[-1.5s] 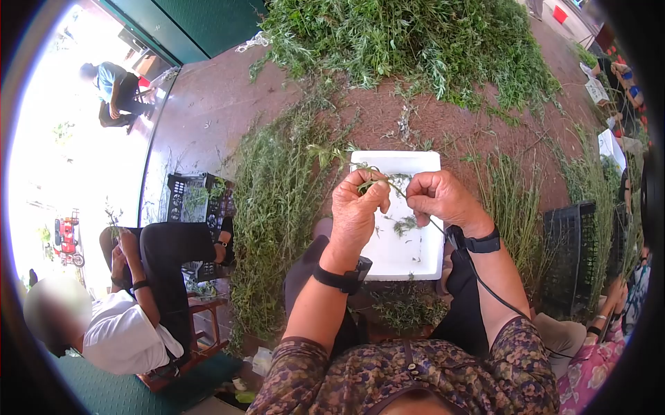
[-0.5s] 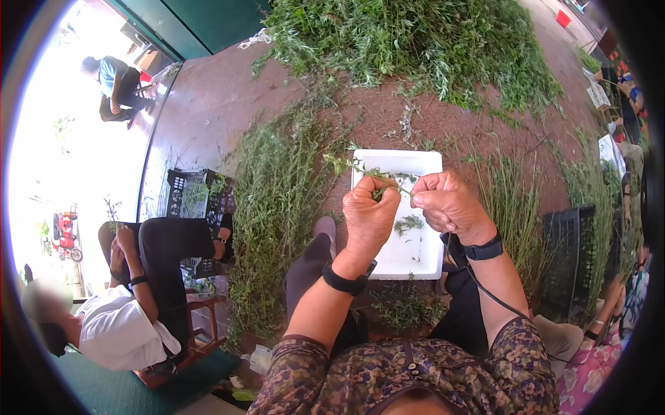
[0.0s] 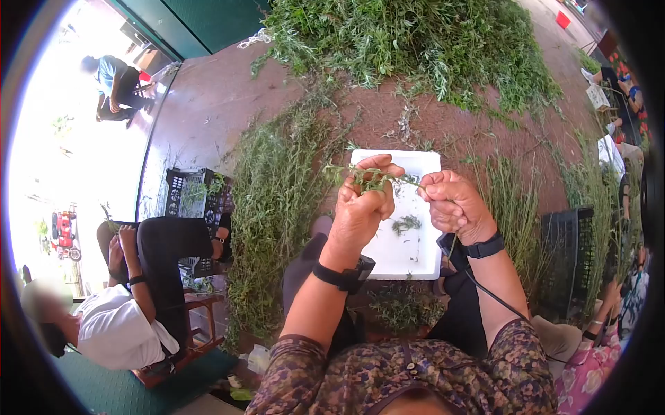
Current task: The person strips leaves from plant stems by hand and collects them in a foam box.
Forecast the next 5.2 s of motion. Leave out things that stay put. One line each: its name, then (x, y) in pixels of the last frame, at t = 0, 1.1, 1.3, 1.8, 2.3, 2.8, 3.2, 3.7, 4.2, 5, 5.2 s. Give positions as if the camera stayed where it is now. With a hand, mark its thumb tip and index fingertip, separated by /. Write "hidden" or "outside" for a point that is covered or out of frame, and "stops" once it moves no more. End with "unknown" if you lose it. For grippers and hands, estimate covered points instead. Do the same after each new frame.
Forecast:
long thin plant stem: (426, 190) (418, 197) (422, 198) (437, 192) (433, 183) (440, 191) (458, 177) (450, 180) (446, 203) (551, 220) (566, 240)
left hand: (384, 187)/(385, 157) (372, 176)/(369, 172) (376, 178)/(375, 175) (361, 175)/(360, 170) (372, 181)/(377, 172) (359, 179)/(357, 187) (356, 183)/(360, 179) (349, 171)/(364, 164) (335, 165)/(338, 172) (368, 168)/(371, 173) (400, 187)/(397, 198)
right hand: (429, 188)/(428, 198) (423, 199)/(424, 207) (426, 200)/(427, 207) (445, 191)/(446, 200) (438, 183)/(438, 192) (445, 191)/(448, 199) (468, 176)/(468, 184) (459, 179)/(461, 187) (449, 204)/(453, 211) (550, 164)/(544, 168) (586, 185)/(577, 184)

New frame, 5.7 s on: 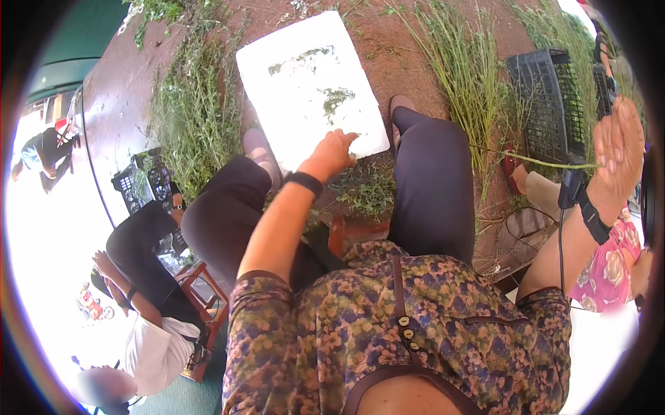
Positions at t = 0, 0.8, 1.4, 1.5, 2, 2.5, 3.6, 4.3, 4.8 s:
long thin plant stem: (587, 166) (611, 223) hidden (506, 37) (169, 235) (220, 319) (552, 129) (553, 145) (550, 148)
left hand: (352, 160)/(355, 136) (357, 107)/(344, 89) (494, 260)/(500, 248) (473, 248)/(480, 238) (197, 302)/(219, 298) (159, 348)/(163, 346) (527, 187)/(521, 170) (469, 228)/(477, 198) (481, 250)/(491, 220)

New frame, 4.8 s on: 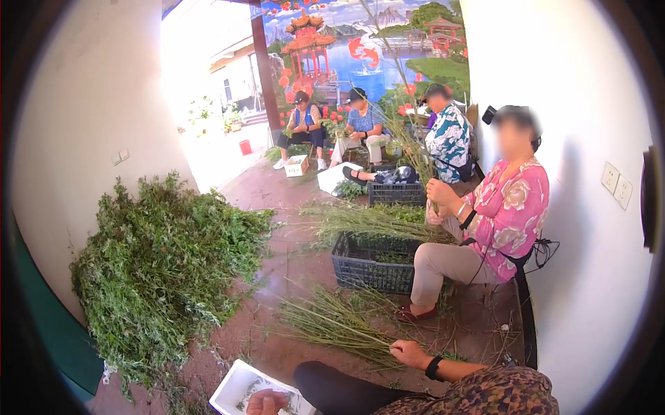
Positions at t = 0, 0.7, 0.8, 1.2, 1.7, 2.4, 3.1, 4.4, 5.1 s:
long thin plant stem: (341, 322) (350, 303) (344, 307) hidden hidden hidden hidden hidden hidden
white foam box: (260, 395) (260, 395) (260, 395) (260, 395) (260, 395) (260, 395) (260, 395) (261, 411) (272, 410)
left hand: (268, 398)/(271, 390) (257, 401)/(259, 398) (258, 401)/(261, 398) (245, 412)/(248, 407) outside outside outside unknown
right hand: (393, 349)/(392, 348) (398, 339)/(399, 338) (395, 337)/(395, 336) (364, 325)/(367, 311) (306, 372)/(307, 379) (315, 399)/(319, 382) (313, 397)/(320, 384) outside/(278, 414) outside

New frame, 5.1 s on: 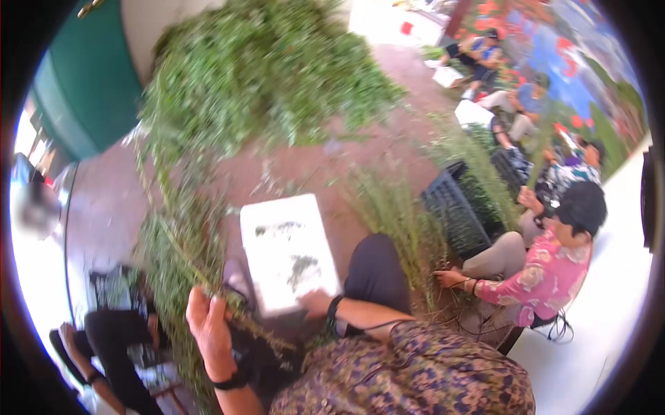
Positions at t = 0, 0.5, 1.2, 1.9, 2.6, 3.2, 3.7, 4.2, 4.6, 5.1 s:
leafy plant stems: (177, 244) (221, 213) (282, 194) (262, 181) (161, 235) (168, 256) (259, 214) (276, 209) (320, 223) (322, 233)
left hand: (218, 297)/(216, 289) (267, 283)/(265, 277) (276, 272)/(280, 267) (286, 273)/(283, 272) (235, 297)/(229, 282) (227, 317)/(226, 307) (258, 285)/(269, 276) (298, 297)/(293, 301) (316, 305)/(309, 309) (307, 293)/(308, 292)
right hand: (308, 320)/(302, 303) (304, 310)/(295, 327) (331, 285)/(317, 290) (334, 280)/(321, 285) (324, 288)/(314, 288) (273, 341)/(267, 354) (309, 307)/(303, 311) (313, 285)/(308, 285) (316, 258)/(310, 258) (321, 247)/(322, 254)

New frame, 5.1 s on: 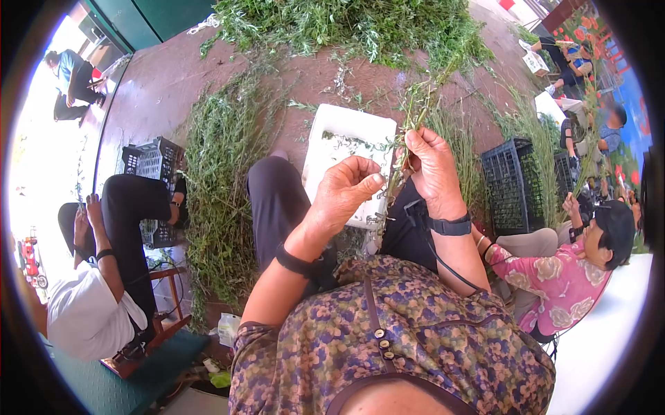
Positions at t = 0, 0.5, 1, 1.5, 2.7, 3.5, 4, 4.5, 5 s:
leafy plant stems: (418, 116) (422, 118) (431, 124) (432, 126) (433, 94) (488, 88) (483, 72) (484, 90) (477, 110)
left hand: (381, 175)/(380, 176) (376, 176)/(370, 182) (363, 185)/(368, 183) (393, 203)/(398, 202) (357, 225)/(354, 220) (385, 190)/(383, 188) (395, 191)/(392, 185) (378, 187)/(377, 189) (395, 193)/(395, 195)
right hand: (409, 132)/(408, 141) (409, 135)/(406, 140) (433, 123)/(430, 126) (428, 128)/(426, 132) (427, 126)/(416, 118) (429, 139)/(424, 143) (425, 144)/(421, 147) (425, 154)/(420, 161) (438, 147)/(432, 162)

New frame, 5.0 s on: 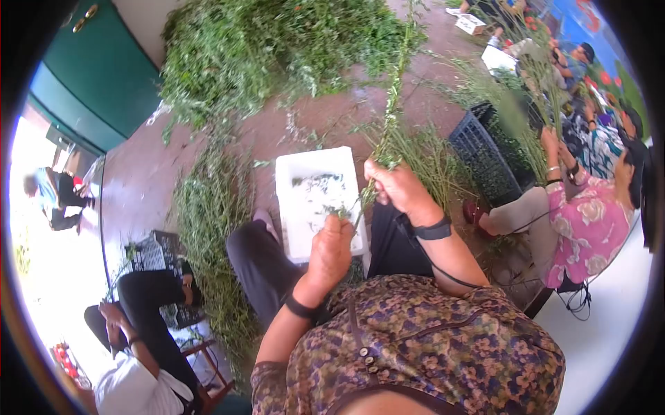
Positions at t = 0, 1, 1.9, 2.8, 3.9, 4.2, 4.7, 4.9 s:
leafy plant stems: (393, 109) (386, 135) (353, 163) (280, 178) (267, 189) (262, 190) (262, 190) (271, 167)
left hand: (345, 224)/(345, 225) (359, 259)/(350, 229) (289, 258)/(283, 251) (222, 316)/(213, 314) (225, 330)/(221, 329) (230, 324)/(229, 323) (251, 315)/(251, 316) (256, 310)/(252, 310)
right hand: (368, 164)/(370, 180) (372, 153)/(376, 170) (364, 131)/(368, 146) (255, 165)/(265, 165) (240, 172)/(246, 173) (240, 172)/(245, 176) (269, 185)/(272, 192) (285, 181)/(284, 188)

